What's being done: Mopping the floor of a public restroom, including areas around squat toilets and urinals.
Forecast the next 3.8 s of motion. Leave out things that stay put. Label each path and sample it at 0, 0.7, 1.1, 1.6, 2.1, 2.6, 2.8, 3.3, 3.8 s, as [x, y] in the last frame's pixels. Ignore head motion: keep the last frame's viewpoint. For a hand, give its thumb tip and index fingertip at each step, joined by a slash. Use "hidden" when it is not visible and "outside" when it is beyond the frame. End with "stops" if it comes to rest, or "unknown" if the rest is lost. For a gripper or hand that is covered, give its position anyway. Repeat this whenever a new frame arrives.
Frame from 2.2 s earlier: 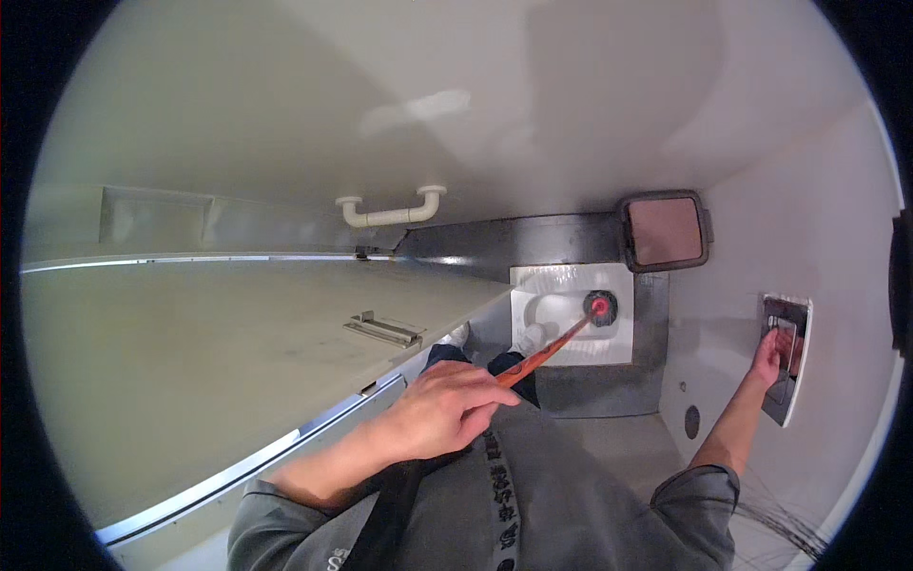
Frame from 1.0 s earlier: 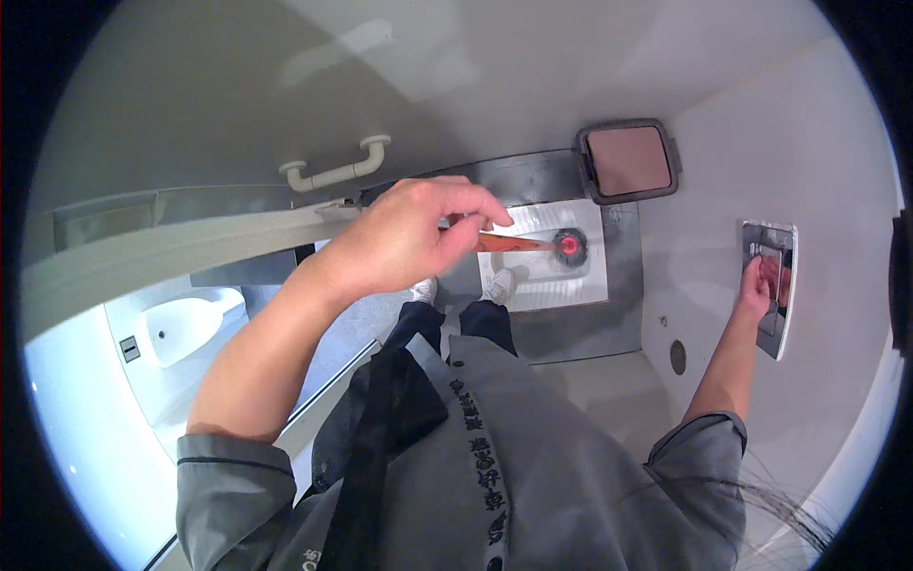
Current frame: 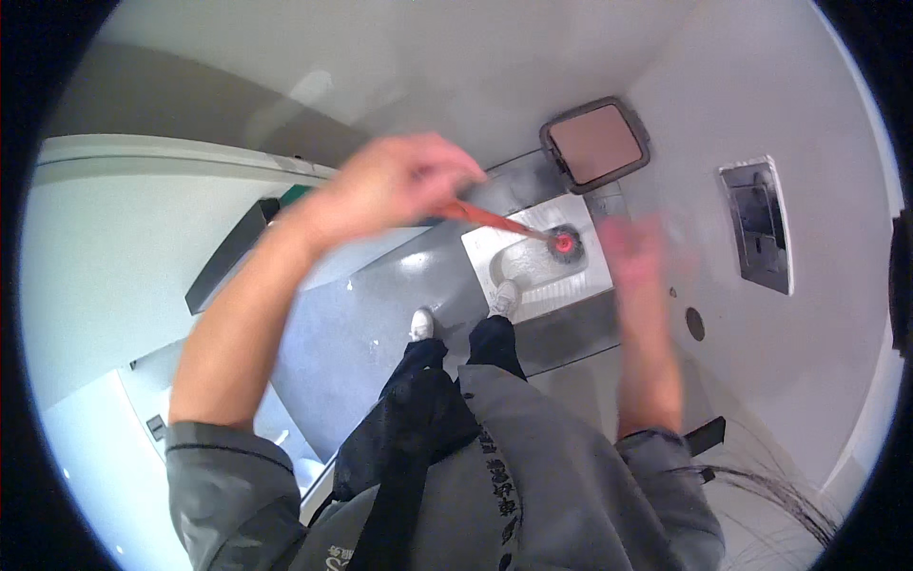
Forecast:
orange-handled string mop: [502, 223] [491, 319] [480, 384] [461, 357] [526, 329] [504, 363] [456, 398] [481, 396] [508, 352]
stall door with green stripe: [164, 243] [178, 252] [142, 299] [163, 244] [181, 218] [172, 224] [164, 241] [162, 252] [173, 221]
left hand: [462, 194]/[476, 183] [279, 341]/[288, 323] [265, 324]/[262, 312] [254, 297]/[255, 273] [245, 302]/[250, 278] [245, 299]/[249, 283] stops
right hand: [650, 215]/[627, 217] [482, 318]/[477, 323] [451, 432]/[455, 441] [438, 406]/[434, 419] [515, 360]/[507, 373] [494, 397]/[485, 407] [427, 452]/[414, 457] [463, 419]/[451, 425] [473, 401]/[482, 404]

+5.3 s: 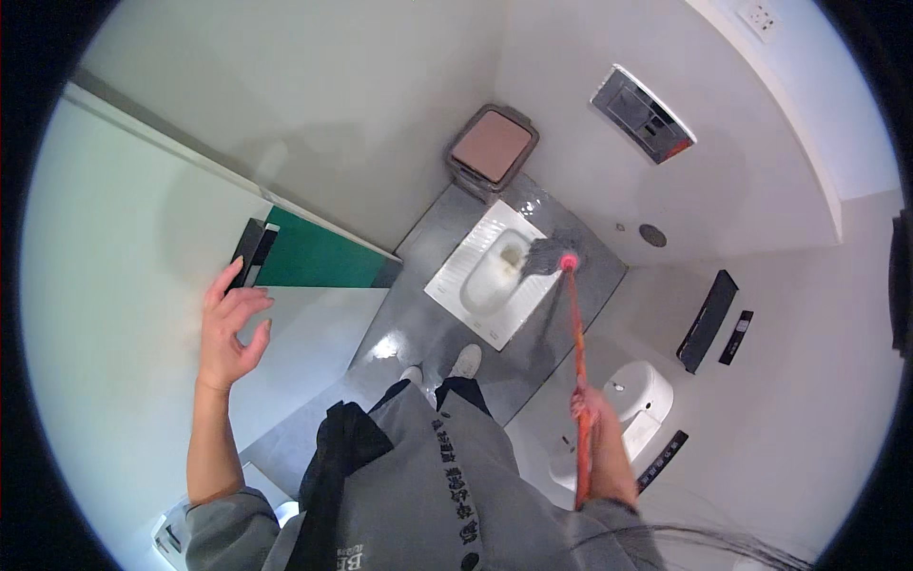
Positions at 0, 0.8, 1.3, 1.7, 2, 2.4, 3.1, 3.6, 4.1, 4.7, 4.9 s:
orange-handled string mop: [578, 340] [558, 347] [570, 288] [492, 331] [438, 375] [468, 436] [510, 405] [478, 462] [550, 399] [527, 396] [536, 374]
stall door with green stripe: [171, 307] [180, 294] [165, 302] [174, 290] [174, 270] [179, 273] [176, 267] [167, 274] [183, 270] [183, 268] [176, 264]
right hand: [579, 378]/[573, 394] [583, 413]/[589, 423] [574, 333]/[575, 351] [502, 364]/[504, 382] [446, 419]/[445, 436] [469, 492]/[466, 506] [504, 445]/[495, 460] [471, 510]/[461, 519] [530, 438]/[536, 433] [511, 442]/[520, 447] [518, 420]/[519, 430]

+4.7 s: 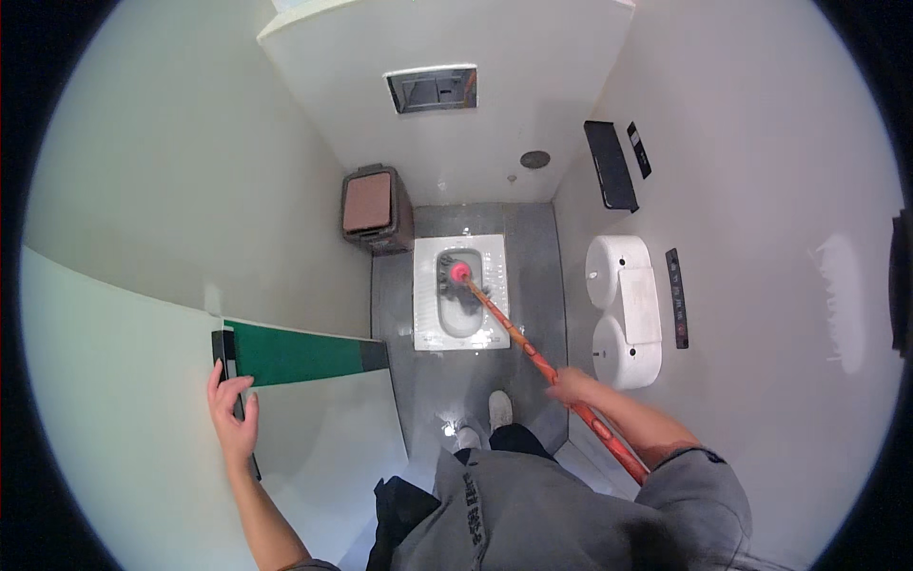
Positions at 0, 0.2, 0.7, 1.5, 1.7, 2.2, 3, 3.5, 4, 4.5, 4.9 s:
orange-handled string mop: [526, 347] [509, 321] [532, 293] [533, 494] [507, 485] [481, 435] [465, 497] [473, 551] [532, 567] [541, 498] [542, 499]
stall door with green stripe: [200, 421] [193, 420] [201, 419] [235, 429] [227, 419] [209, 422] [312, 527] stops
left hand: [250, 400]/[249, 386] [250, 404]/[249, 391] [250, 411]/[249, 397] [258, 393]/[255, 379] [260, 394]/[254, 379] [260, 390]/[252, 375] [349, 539]/[340, 527] outside outside outside outside
right hand: [546, 393]/[560, 392] [528, 367]/[539, 375] [533, 307]/[537, 316] [541, 527]/[535, 542] [522, 517]/[517, 531] [505, 466]/[497, 483] [515, 545]/[518, 557] outside outside [545, 517]/[550, 518] [505, 488]/[506, 485]

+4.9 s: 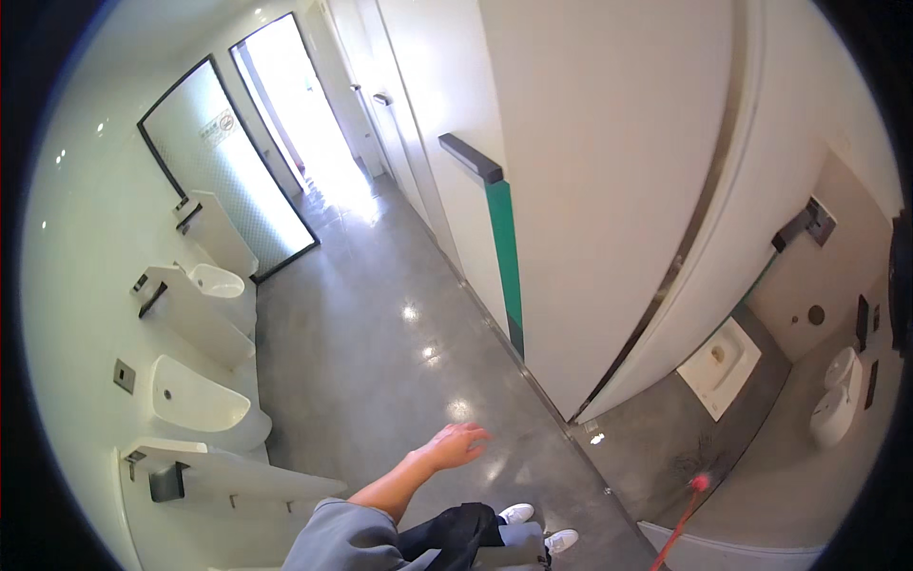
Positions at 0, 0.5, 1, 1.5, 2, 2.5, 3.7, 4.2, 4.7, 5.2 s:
orange-handled string mop: [676, 532] [602, 537] outside outside outside hidden hidden hidden hidden hidden
left hand: [483, 448]/[490, 436] [606, 400]/[643, 352] unknown
right hand: [670, 495]/[658, 500] outside outside outside outside unknown

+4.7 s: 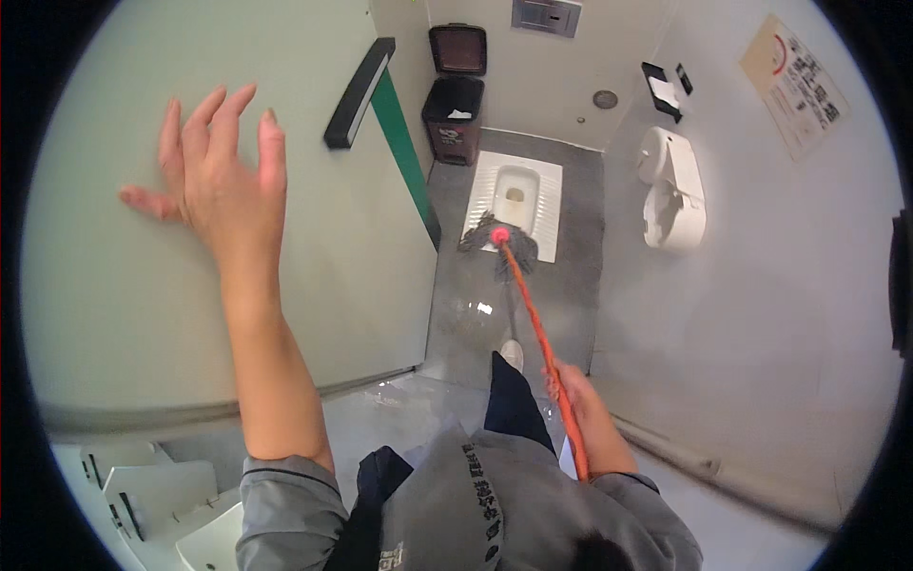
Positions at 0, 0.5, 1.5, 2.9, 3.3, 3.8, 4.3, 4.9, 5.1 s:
orange-handled string mop: [539, 331] [577, 269] [587, 225] [507, 163] [493, 57] [482, 40] [470, 42] stops
stall door with green stripe: [264, 214] [287, 156] [254, 137] [303, 36] stops
left hand: [270, 122]/[257, 94] [263, 123]/[262, 94] [360, 158]/[356, 127] [465, 118]/[457, 84] [464, 69]/[465, 71] [454, 46]/[459, 46] [458, 52]/[461, 49] [472, 56]/[474, 52] [473, 54]/[474, 50]
right hand: [551, 356]/[544, 372] [590, 341]/[590, 349] [591, 252]/[594, 263] [502, 163]/[495, 166] [513, 97]/[508, 107] [555, 45]/[545, 34] [562, 48]/[550, 47] stops

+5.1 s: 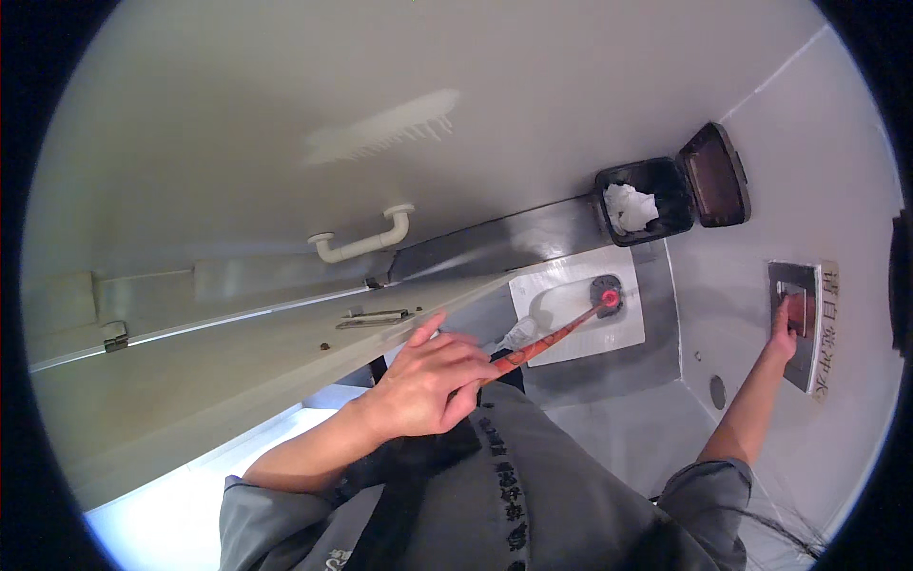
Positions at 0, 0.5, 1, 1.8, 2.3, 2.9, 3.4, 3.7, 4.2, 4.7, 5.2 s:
orange-handled string mop: [549, 340] [550, 334] [547, 324] [521, 301] [584, 357] [485, 418] [429, 399] [436, 431] [548, 418] [479, 415] [467, 426]
stall door with green stripe: [221, 385] [221, 385] [242, 326] [225, 249] [236, 205] [194, 297] [200, 312] [206, 304] [221, 259] [217, 252] [202, 280]
left hand: [466, 385]/[495, 374] [465, 374]/[494, 366] [465, 330]/[490, 326] [460, 266]/[473, 260] [318, 334]/[323, 298] [325, 337]/[327, 322] [331, 328]/[331, 314] [326, 318]/[326, 307] [317, 318]/[318, 309] [313, 309]/[312, 298] [320, 305]/[318, 295]
right hand: [791, 326]/[790, 305] [790, 326]/[787, 304] [791, 324]/[790, 302] [675, 308]/[659, 303] [585, 356]/[580, 364] [460, 444]/[448, 454] [397, 435]/[389, 445] [409, 467]/[397, 471] [529, 433]/[515, 441] [462, 446]/[451, 456] [432, 464]/[422, 471]

